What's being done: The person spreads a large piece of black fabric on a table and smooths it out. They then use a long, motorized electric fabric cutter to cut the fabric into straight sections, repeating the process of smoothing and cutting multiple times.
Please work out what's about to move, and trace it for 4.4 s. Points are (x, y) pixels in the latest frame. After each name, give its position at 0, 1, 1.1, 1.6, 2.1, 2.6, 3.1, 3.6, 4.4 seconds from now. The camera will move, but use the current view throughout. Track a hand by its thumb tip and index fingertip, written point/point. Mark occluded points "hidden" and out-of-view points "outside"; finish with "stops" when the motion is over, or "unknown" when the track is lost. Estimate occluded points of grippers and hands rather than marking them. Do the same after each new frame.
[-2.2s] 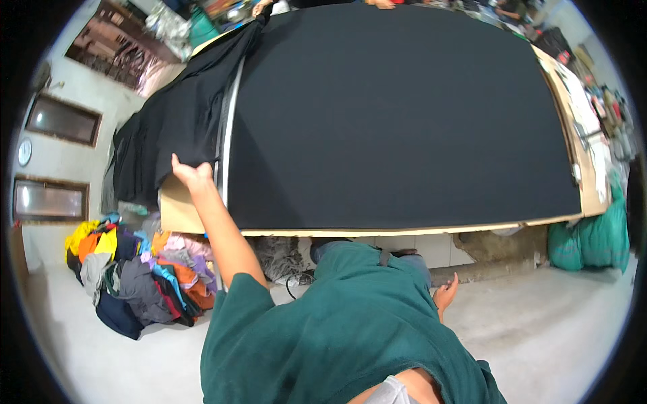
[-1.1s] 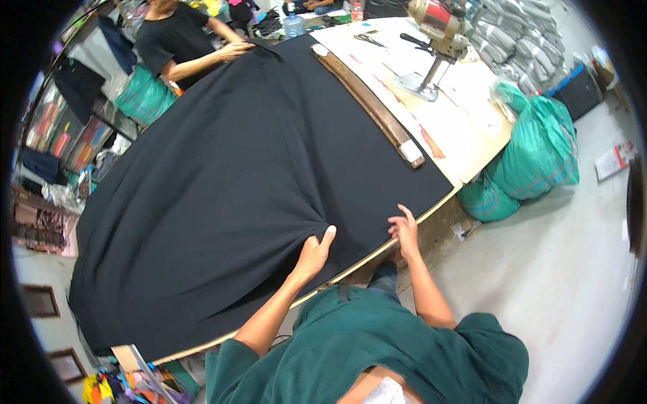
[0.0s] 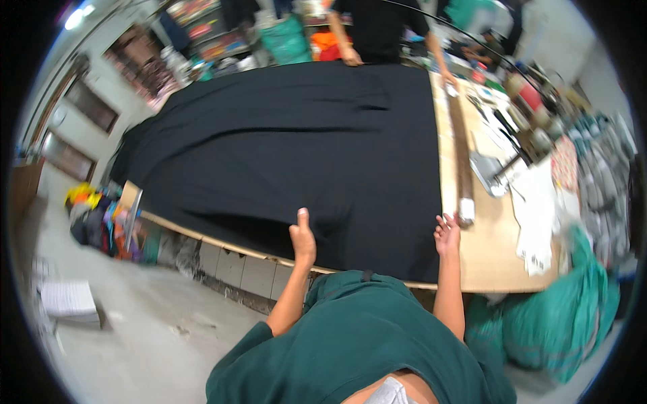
large black fabric: (278, 157) (274, 161) (272, 160) (289, 166) (269, 160) (266, 168) (256, 166) (264, 175) (267, 185)
left hand: (301, 208)/(310, 228) (238, 204)/(247, 203) (212, 204)/(222, 204) (221, 237)/(227, 237) (195, 210)/(206, 212) (203, 229)/(213, 232) (200, 207)/(206, 206) (205, 228)/(211, 231) (204, 228)/(210, 234)
right hand: (449, 218)/(446, 213) (362, 231)/(354, 227) (365, 226)/(358, 224) (377, 236)/(384, 233) (355, 233)/(358, 224) (326, 237)/(341, 236) (325, 227)/(345, 224) (337, 238)/(341, 244) (338, 255)/(344, 268)

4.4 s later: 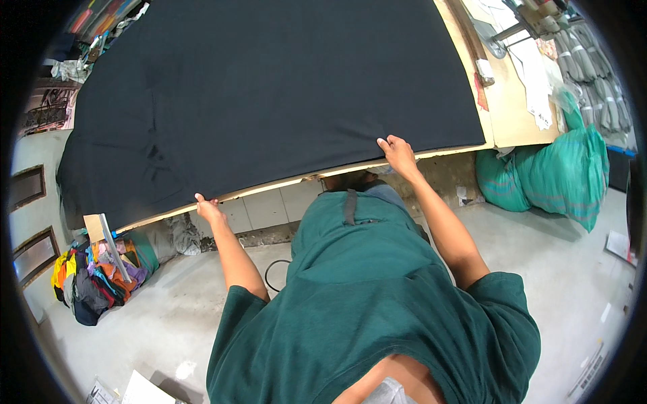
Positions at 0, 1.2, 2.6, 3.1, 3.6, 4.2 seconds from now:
large black fabric: (258, 91) (290, 83) (281, 76) (360, 66) stops
left hand: (194, 192)/(204, 193) (192, 192)/(199, 196) (242, 180)/(248, 185) (411, 179)/(409, 176) (472, 183)/(459, 177) (480, 198)/(469, 190)
right hand: (380, 139)/(390, 151) (383, 143)/(388, 151) (385, 151)/(389, 156) (467, 162)/(473, 175) (485, 160)/(496, 173) (498, 153)/(504, 172)

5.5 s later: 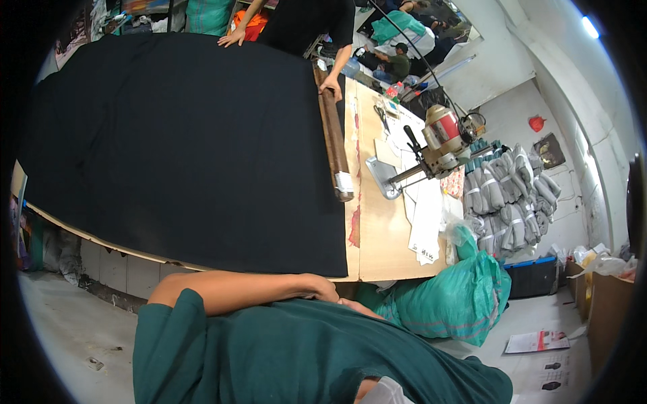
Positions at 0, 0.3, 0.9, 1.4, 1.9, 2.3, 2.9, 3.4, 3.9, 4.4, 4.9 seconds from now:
large black fabric: (182, 151) (182, 151) (182, 151) (182, 151) (182, 151) (182, 151) (182, 151) (182, 151) (97, 163) (75, 153) (75, 151)
left hand: (337, 310)/(324, 305) (345, 326)/(342, 322) (318, 318)/(311, 316) (216, 320)/(219, 315) (204, 359)/(211, 368) (225, 359)/(220, 356) (200, 352)/(194, 347) (89, 302)/(93, 299) (48, 208)/(48, 208) (35, 179)/(34, 184) unknown
right hand: (334, 320)/(327, 317) (326, 319)/(321, 317) (323, 320)/(320, 319) (292, 275)/(286, 267) (192, 336)/(195, 336) (207, 347)/(205, 349) (208, 345)/(198, 335) (104, 293)/(97, 285) (98, 238)/(97, 226) (96, 233)/(96, 226) (115, 233)/(124, 234)

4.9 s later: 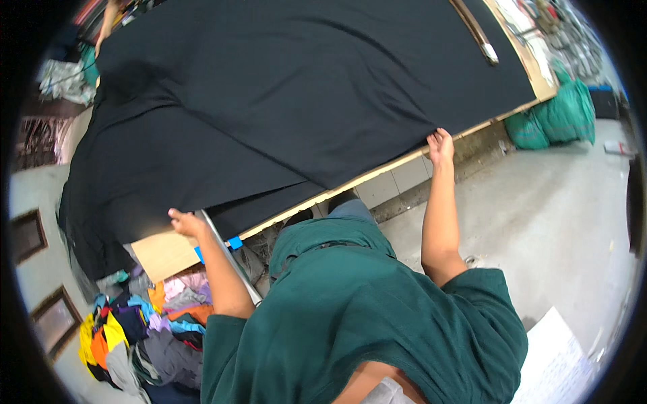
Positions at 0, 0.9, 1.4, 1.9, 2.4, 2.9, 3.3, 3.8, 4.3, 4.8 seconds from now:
large black fabric: (278, 106) (254, 119) (259, 118) (235, 135) (228, 131) (285, 95) (312, 75) (363, 73) (374, 73) (270, 82)
left hand: (170, 209)/(182, 212) (179, 250)/(188, 247) (178, 252)/(186, 252) (171, 258)/(179, 257) (188, 252)/(199, 256) (201, 207)/(186, 206) (193, 217)/(184, 219) (312, 163)/(290, 157) (318, 163)/(297, 157) (316, 166)/(294, 157)
right hand: (437, 129)/(438, 126) (381, 157)/(381, 154) (383, 159)/(382, 156) (381, 158)/(379, 155) (376, 161)/(374, 158) (374, 158)/(371, 158) (407, 145)/(403, 146) (480, 116)/(480, 115) (506, 113)/(509, 111) (498, 104)/(502, 101)

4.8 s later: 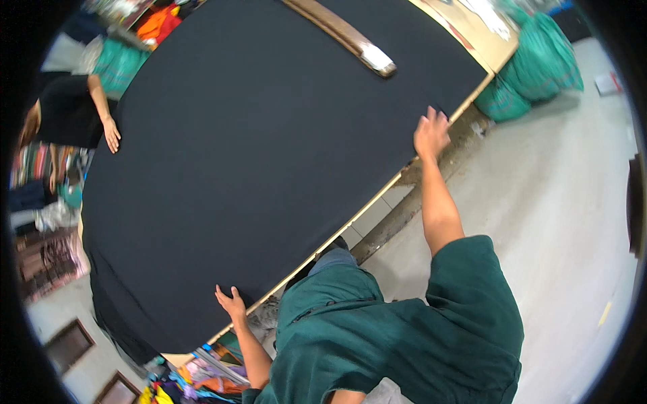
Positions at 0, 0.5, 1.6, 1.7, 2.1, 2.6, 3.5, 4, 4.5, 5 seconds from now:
large black fabric: (263, 157) (263, 157) (263, 157) (263, 157) (263, 157) (263, 157) (263, 157) (263, 157) (127, 316) (123, 312)
small electric cutter with blue handle: hidden hidden (182, 363) (191, 373) (152, 328) (76, 277) hidden hidden hidden hidden
long metal cutter rail: (220, 366) (220, 366) (220, 366) (220, 366) (220, 366) (220, 366) (151, 313) (151, 308) (384, 289) (384, 289)
left hand: (233, 287)/(216, 284) (244, 282)/(222, 280) (207, 365)/(209, 361) (219, 372)/(218, 369) (175, 333)/(167, 330) (180, 302)/(182, 293) (216, 370)/(229, 369) (217, 367)/(226, 363) (184, 343)/(190, 347) (158, 335)/(163, 329)
right hand: (424, 121)/(431, 112) (357, 243)/(357, 241) (281, 270)/(283, 265) (279, 271)/(282, 266) (283, 272)/(286, 269) (325, 260)/(325, 255) (199, 332)/(184, 321) (193, 326)/(187, 324) outside outside

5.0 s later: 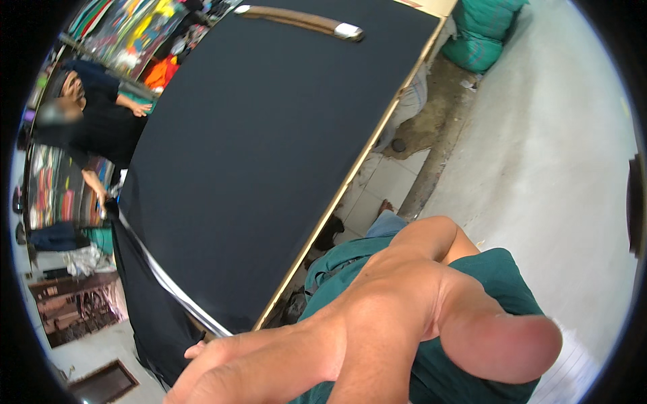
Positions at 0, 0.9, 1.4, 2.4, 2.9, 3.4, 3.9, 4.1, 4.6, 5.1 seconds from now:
large black fabric: (157, 313) (266, 36) outside outside (340, 8) outside outside outside outside outside
wooden bar with white taped ends: (298, 20) (298, 20) (299, 23) outside stops
left hand: (196, 335)/(202, 332) (281, 81)/(276, 92) (335, 55)/(327, 68) outside/(420, 4) outside/(431, 13) (328, 41)/(324, 43) (330, 91)/(328, 99) (322, 72)/(325, 81) (355, 109)/(358, 118) (361, 120)/(370, 127)
right hand: (392, 369)/(307, 377) outside (344, 48)/(332, 30) outside/(395, 8) outside outside (416, 25)/(417, 25) (409, 5)/(406, 4) (423, 2)/(423, 3) (429, 24)/(431, 26)

